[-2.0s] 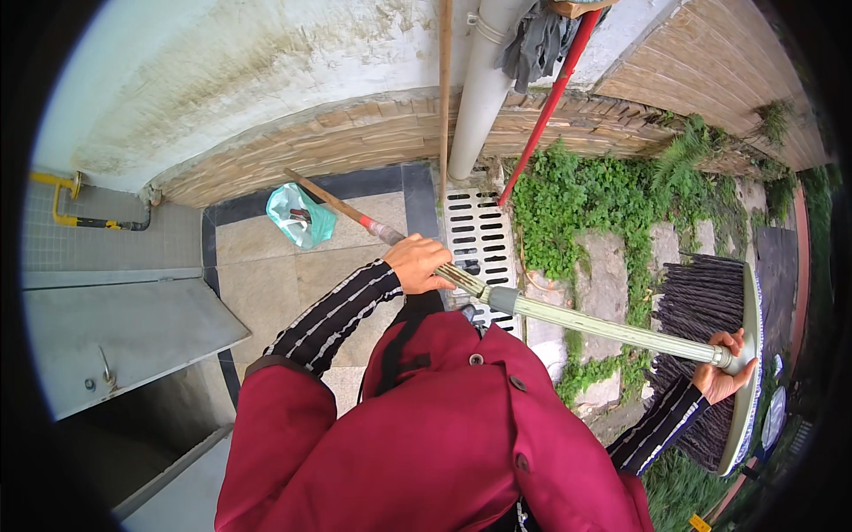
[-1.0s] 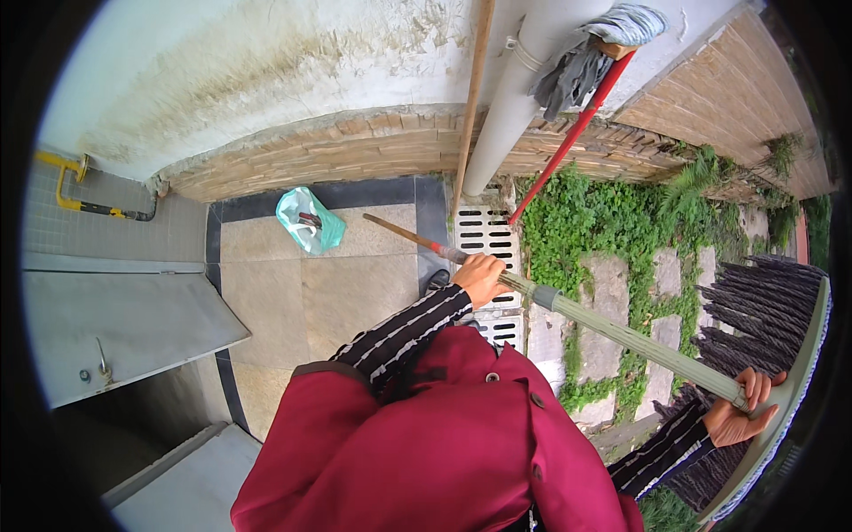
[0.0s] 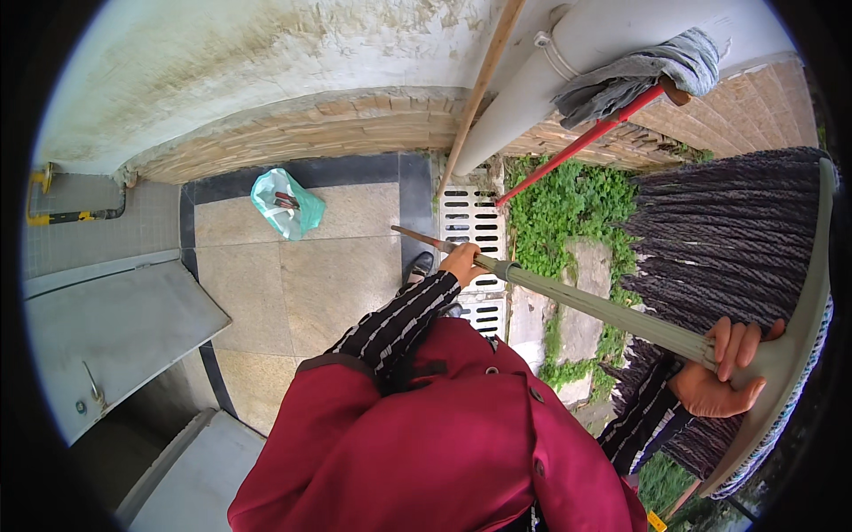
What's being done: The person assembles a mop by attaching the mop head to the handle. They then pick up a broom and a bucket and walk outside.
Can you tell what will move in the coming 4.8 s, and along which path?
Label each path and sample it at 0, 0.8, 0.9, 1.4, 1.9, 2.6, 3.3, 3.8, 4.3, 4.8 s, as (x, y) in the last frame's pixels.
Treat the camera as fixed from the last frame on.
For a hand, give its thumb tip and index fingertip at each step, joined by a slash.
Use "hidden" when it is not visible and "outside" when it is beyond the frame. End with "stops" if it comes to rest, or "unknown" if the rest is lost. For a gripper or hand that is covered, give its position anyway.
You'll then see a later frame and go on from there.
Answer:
purple string mop with pale green handle: (666, 335) (666, 319) (667, 320) (664, 321) (685, 325) (710, 334) (708, 355) (710, 362) (711, 344) (713, 344)
left hand: (486, 270)/(477, 252) (535, 291)/(543, 264) (531, 286)/(536, 262) (516, 289)/(522, 261) (581, 316)/(595, 285) (661, 349)/(662, 329) (655, 351)/(659, 329) (655, 364)/(655, 351) (656, 335)/(662, 319) (658, 346)/(653, 336)
right hand: (763, 383)/(779, 314) (768, 355)/(778, 294) (768, 355)/(778, 294) (765, 356)/(775, 296) (758, 353)/(768, 294) (746, 364)/(740, 311) (739, 374)/(739, 327) (734, 375)/(743, 332) (743, 345)/(746, 320) (742, 340)/(746, 317)

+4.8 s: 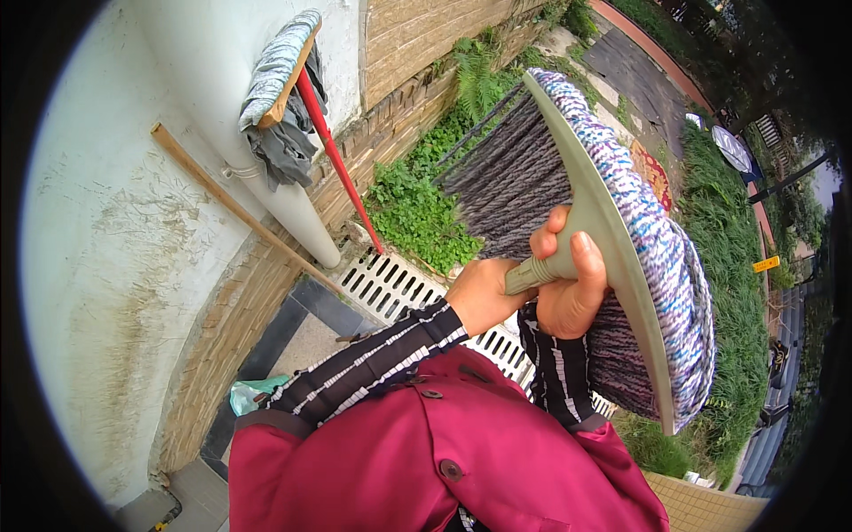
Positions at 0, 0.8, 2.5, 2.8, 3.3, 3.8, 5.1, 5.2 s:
purple string mop with pale green handle: (572, 246) (575, 252) (564, 282) (577, 276) (601, 277) (580, 263) (588, 237) (586, 237)
left hand: (530, 290)/(521, 284) (530, 307)/(522, 302) (407, 342)/(408, 317) (418, 338)/(412, 323) (448, 395)/(449, 367) (461, 388)/(447, 370) (453, 379)/(434, 369) (453, 379)/(433, 370)
right hand: (582, 235)/(575, 196) (592, 282)/(570, 212) (641, 247)/(626, 178) (696, 226)/(680, 166) (706, 165)/(678, 143) (668, 153)/(642, 133) (650, 156)/(624, 139) (648, 155)/(623, 139)

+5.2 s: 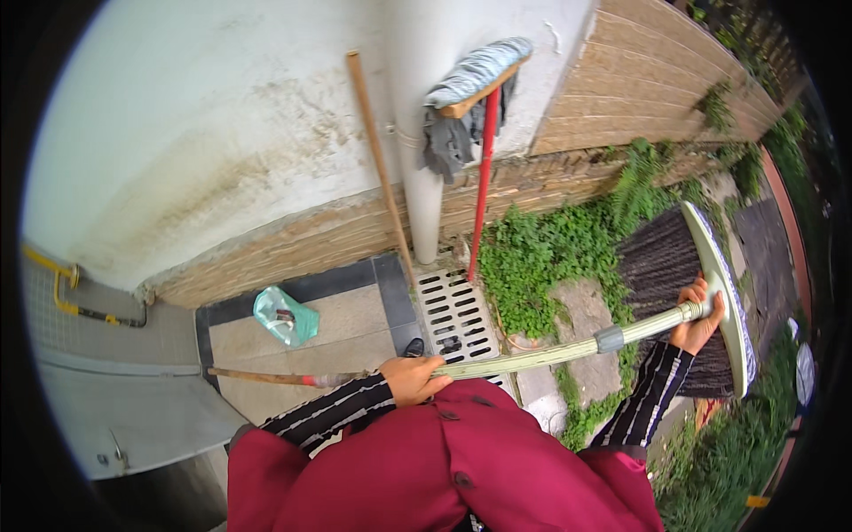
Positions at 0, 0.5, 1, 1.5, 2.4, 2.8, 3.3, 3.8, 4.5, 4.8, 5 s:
purple string mop with pale green handle: (628, 332) (625, 334) (624, 319) (617, 328) (595, 318) (574, 335) (589, 343) (638, 341) (656, 340) (680, 345) (686, 342)
left hand: (447, 381)/(438, 366) (444, 387)/(437, 375) (443, 379)/(439, 362) (444, 374)/(441, 359) (406, 348)/(411, 327) (406, 354)/(390, 337) (428, 355)/(410, 333) (455, 371)/(442, 346) (466, 367)/(454, 346) (485, 368)/(477, 345) (495, 361)/(486, 338)
right hand: (720, 293)/(706, 270) (720, 285)/(705, 263) (712, 274)/(697, 260) (708, 286)/(698, 271) (669, 297)/(656, 293) (627, 320)/(616, 319) (655, 331)/(645, 328) (713, 317)/(705, 317) (757, 310)/(749, 304) (807, 307)/(802, 289) (830, 310)/(826, 265)

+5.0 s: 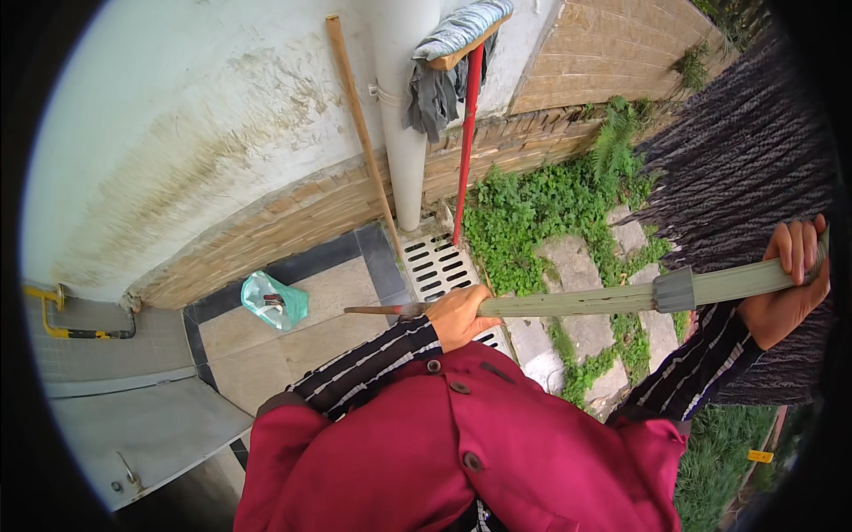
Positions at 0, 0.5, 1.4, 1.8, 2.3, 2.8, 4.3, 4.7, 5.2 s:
purple string mop with pale green handle: (692, 289) (691, 286) (706, 297) (700, 326) (710, 331) (710, 345) hidden (524, 223) (267, 330)
gray rag mop with red handle: (471, 100) (471, 100) (470, 108) (471, 121) (480, 105) (472, 96) (245, 398) (269, 454) (343, 510)
left hand: (497, 322)/(485, 300) (511, 309)/(502, 286) (443, 217)/(445, 195) (460, 200)/(466, 182) (486, 119)/(470, 96) (485, 97)/(480, 99) (265, 389)/(249, 382) (293, 444)/(293, 442) (363, 493)/(365, 490)
right hand: (829, 261)/(821, 217) (819, 252)/(805, 215) (818, 267)/(811, 250) (813, 301)/(807, 279) (819, 311)/(811, 304) (825, 329)/(817, 320) unknown

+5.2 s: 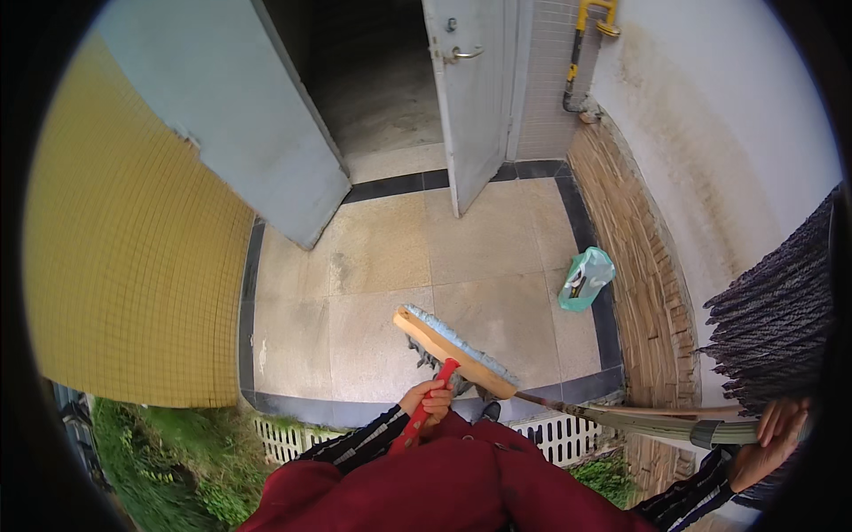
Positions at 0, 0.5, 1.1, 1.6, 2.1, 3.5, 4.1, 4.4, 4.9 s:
purple string mop with pale green handle: (722, 432) (593, 229) (376, 55) (375, 37) (385, 38) (431, 71) (448, 105) (463, 103) (481, 78)
gray rag mop with red handle: (445, 372) (343, 354) (301, 253) (328, 145) (327, 154) (296, 148) (284, 151) (285, 158) (287, 158)
left hand: (439, 380)/(446, 387) (354, 365)/(349, 373) (305, 259)/(308, 264) (329, 152)/(331, 157) (331, 161)/(331, 166) (307, 155)/(304, 161) (298, 156)/(292, 160) (297, 159)/(289, 162) (297, 152)/(296, 157)
right hand: (801, 412)/(799, 396) (677, 150)/(667, 146) (388, 19)/(394, 19) (385, 13)/(388, 12) (395, 13)/(397, 14) (442, 40)/(441, 54) (463, 78)/(463, 96) (478, 75)/(484, 92) (491, 51)/(490, 63)

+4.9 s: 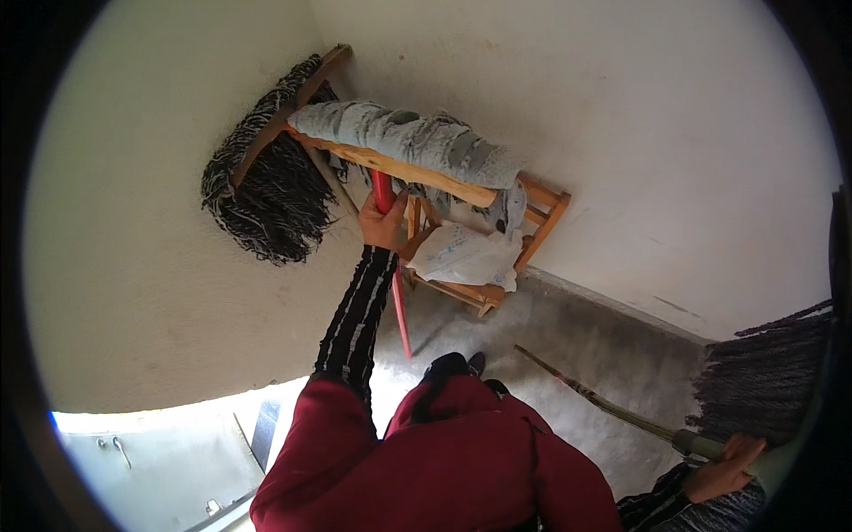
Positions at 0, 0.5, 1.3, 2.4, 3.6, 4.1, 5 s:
purple string mop with pale green handle: (703, 447) (726, 425) (737, 389) (727, 397) (721, 374) (711, 388) (719, 403)
gray rag mop with red handle: (382, 189) (377, 174) (416, 172) (399, 171) (345, 254) (317, 243) (261, 266)
left hand: (404, 194)/(397, 198) (396, 178)/(393, 176) (425, 172)/(418, 173) (402, 187)/(405, 175) (366, 253)/(369, 235) (347, 245)/(347, 229) (273, 273)/(266, 273)
right hand: (758, 446)/(734, 455) (793, 402)/(763, 427) (826, 336)/(794, 368) (823, 329)/(800, 352) (828, 307)/(808, 343) (813, 327)/(796, 349) (811, 332)/(786, 366)

